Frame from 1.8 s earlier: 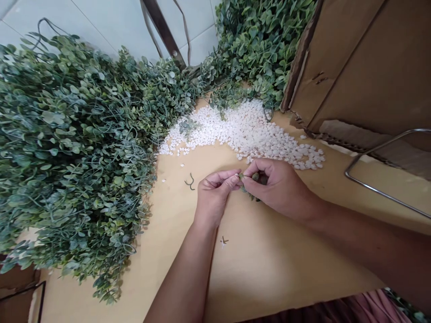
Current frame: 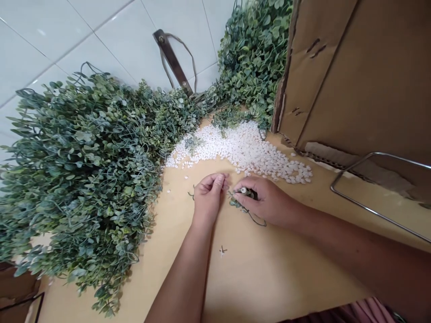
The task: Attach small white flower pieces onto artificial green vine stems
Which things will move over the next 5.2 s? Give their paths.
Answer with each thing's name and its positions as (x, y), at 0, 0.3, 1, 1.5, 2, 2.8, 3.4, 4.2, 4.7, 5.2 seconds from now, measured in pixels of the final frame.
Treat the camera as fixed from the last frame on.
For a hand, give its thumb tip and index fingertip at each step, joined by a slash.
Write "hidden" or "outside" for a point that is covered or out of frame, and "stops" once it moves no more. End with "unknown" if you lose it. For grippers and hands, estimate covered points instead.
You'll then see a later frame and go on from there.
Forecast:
green artificial vine sprig: (245, 200) (248, 198) (248, 197) (247, 198) (248, 199) (247, 195) (252, 194) (254, 209) (251, 216) (257, 210)
small white flower piece: hidden hidden (219, 187) (226, 193) (228, 194) (234, 182) (238, 176) hidden hidden hidden
left hand: (226, 175)/(229, 176) (236, 172)/(241, 169) (223, 184)/(224, 183) (230, 195)/(229, 190) (234, 196)/(231, 191) (231, 193)/(226, 184) (241, 203)/(244, 205) (236, 199)/(236, 193) (224, 176)/(224, 172) (230, 171)/(232, 170)
right hand: (236, 195)/(236, 201) (238, 191)/(239, 198) (236, 194)/(240, 195) (236, 195)/(238, 200) (238, 197)/(240, 202) (233, 187)/(241, 189) (238, 183)/(242, 179) (235, 196)/(238, 192) (236, 201)/(237, 205) (237, 187)/(244, 197)

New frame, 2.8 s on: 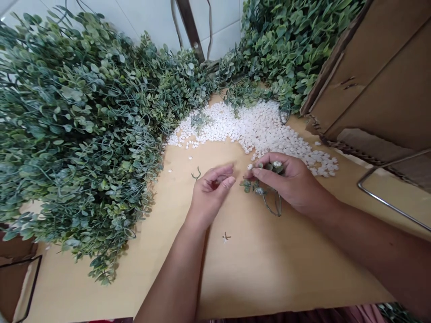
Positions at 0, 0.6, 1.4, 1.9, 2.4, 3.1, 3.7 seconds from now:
green artificial vine sprig: (264, 182) (270, 182) (271, 198) (264, 206) (275, 200) (268, 203) (264, 203)
small white flower piece: (250, 167) (258, 159) hidden hidden hidden hidden hidden
left hand: (244, 179)/(238, 168) (253, 191)/(256, 193) (249, 185)/(249, 179) (236, 159)/(235, 155) (243, 154)/(244, 154) (241, 184)/(238, 177) (244, 184)/(240, 178)
right hand: (249, 172)/(256, 175) (257, 167)/(261, 164) (250, 182)/(252, 178) (248, 188)/(248, 192) (254, 173)/(259, 184) (246, 182)/(246, 192) (245, 180)/(244, 189)

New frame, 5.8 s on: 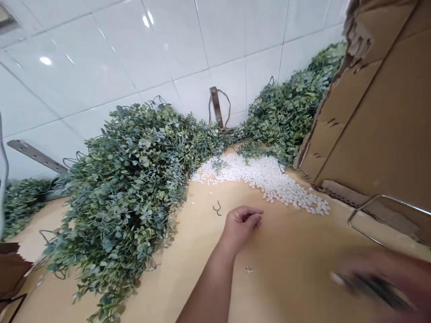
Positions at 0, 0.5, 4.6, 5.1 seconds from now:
left hand: (264, 216)/(264, 215) (261, 217)/(267, 216) (263, 214)/(266, 210) (261, 213)/(266, 206)

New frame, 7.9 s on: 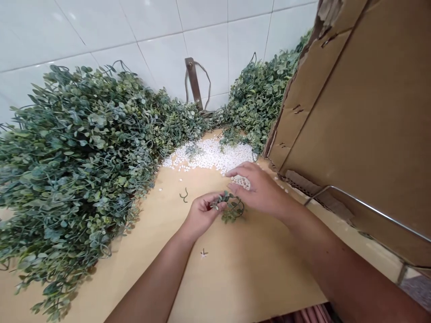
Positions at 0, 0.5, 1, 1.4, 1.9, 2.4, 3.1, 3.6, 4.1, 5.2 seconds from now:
green artificial vine sprig: (230, 205) (236, 193) (239, 193) (240, 210) (241, 213) (236, 209) (235, 207) (235, 207) (235, 207) (237, 211)
left hand: (232, 204)/(228, 196) (222, 182)/(220, 181) (220, 176)/(226, 176) (223, 188)/(220, 190) (223, 192)/(220, 188) (225, 194)/(221, 190) (222, 195)/(221, 191) (224, 193)/(220, 192) (225, 194)/(220, 192) (226, 198)/(222, 198)
right hand: (229, 188)/(224, 182) (230, 188)/(237, 194) (234, 183)/(240, 191) (226, 194)/(232, 203) (223, 199)/(227, 207) (223, 195)/(227, 203) (225, 196)/(227, 202) (225, 197)/(229, 203) (227, 197)/(231, 203) (226, 201)/(230, 207)

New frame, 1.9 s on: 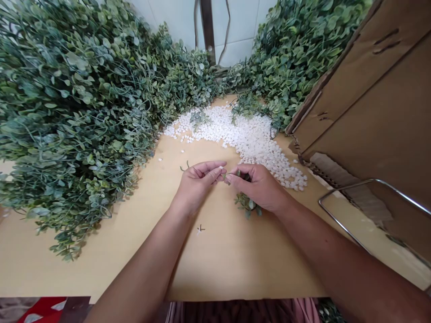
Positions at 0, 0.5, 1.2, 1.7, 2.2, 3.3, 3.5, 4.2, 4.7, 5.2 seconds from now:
green artificial vine sprig: (246, 196) (239, 189) (237, 187) (238, 187) (238, 187) (239, 192) (239, 192) (245, 181) (237, 182) (240, 180)
left hand: (228, 170)/(225, 164) (230, 173)/(227, 167) (227, 173)/(226, 168) (230, 171)/(225, 170) (230, 173)/(224, 170) (232, 177)/(227, 177) (234, 177)/(228, 176) (235, 186)/(234, 186) (236, 179)/(227, 182) (220, 152)/(222, 150)
right hand: (227, 177)/(231, 188) (228, 174)/(231, 183) (230, 175)/(231, 181) (230, 176)/(233, 183) (232, 176)/(236, 184) (230, 180)/(235, 188) (230, 180)/(235, 187) (244, 157)/(243, 171) (232, 183)/(227, 178) (238, 170)/(242, 182)

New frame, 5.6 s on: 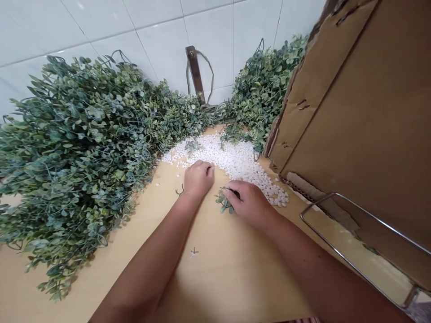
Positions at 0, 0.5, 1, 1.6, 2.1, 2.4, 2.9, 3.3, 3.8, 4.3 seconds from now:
green artificial vine sprig: (227, 199) (222, 206) stops
small white flower piece: hidden (205, 198) (203, 194) (208, 199) (209, 200) (210, 200) (210, 199) (213, 201) (213, 200) (212, 195)
left hand: (210, 169)/(213, 171) (209, 194)/(208, 194) (208, 196)/(209, 193) (212, 200)/(212, 197) (213, 200)/(212, 197) (214, 201)/(213, 198) (216, 200)/(214, 200) (217, 200)/(216, 200) (220, 200)/(217, 200) (217, 195)/(215, 195)
right hand: (224, 191)/(233, 201) (218, 197)/(224, 208) (215, 202)/(216, 211) (217, 203)/(220, 212) (219, 204)/(221, 213) (219, 205)/(221, 213) (217, 204)/(219, 212) (220, 204)/(222, 211) (220, 204)/(219, 211) (218, 197)/(217, 204)

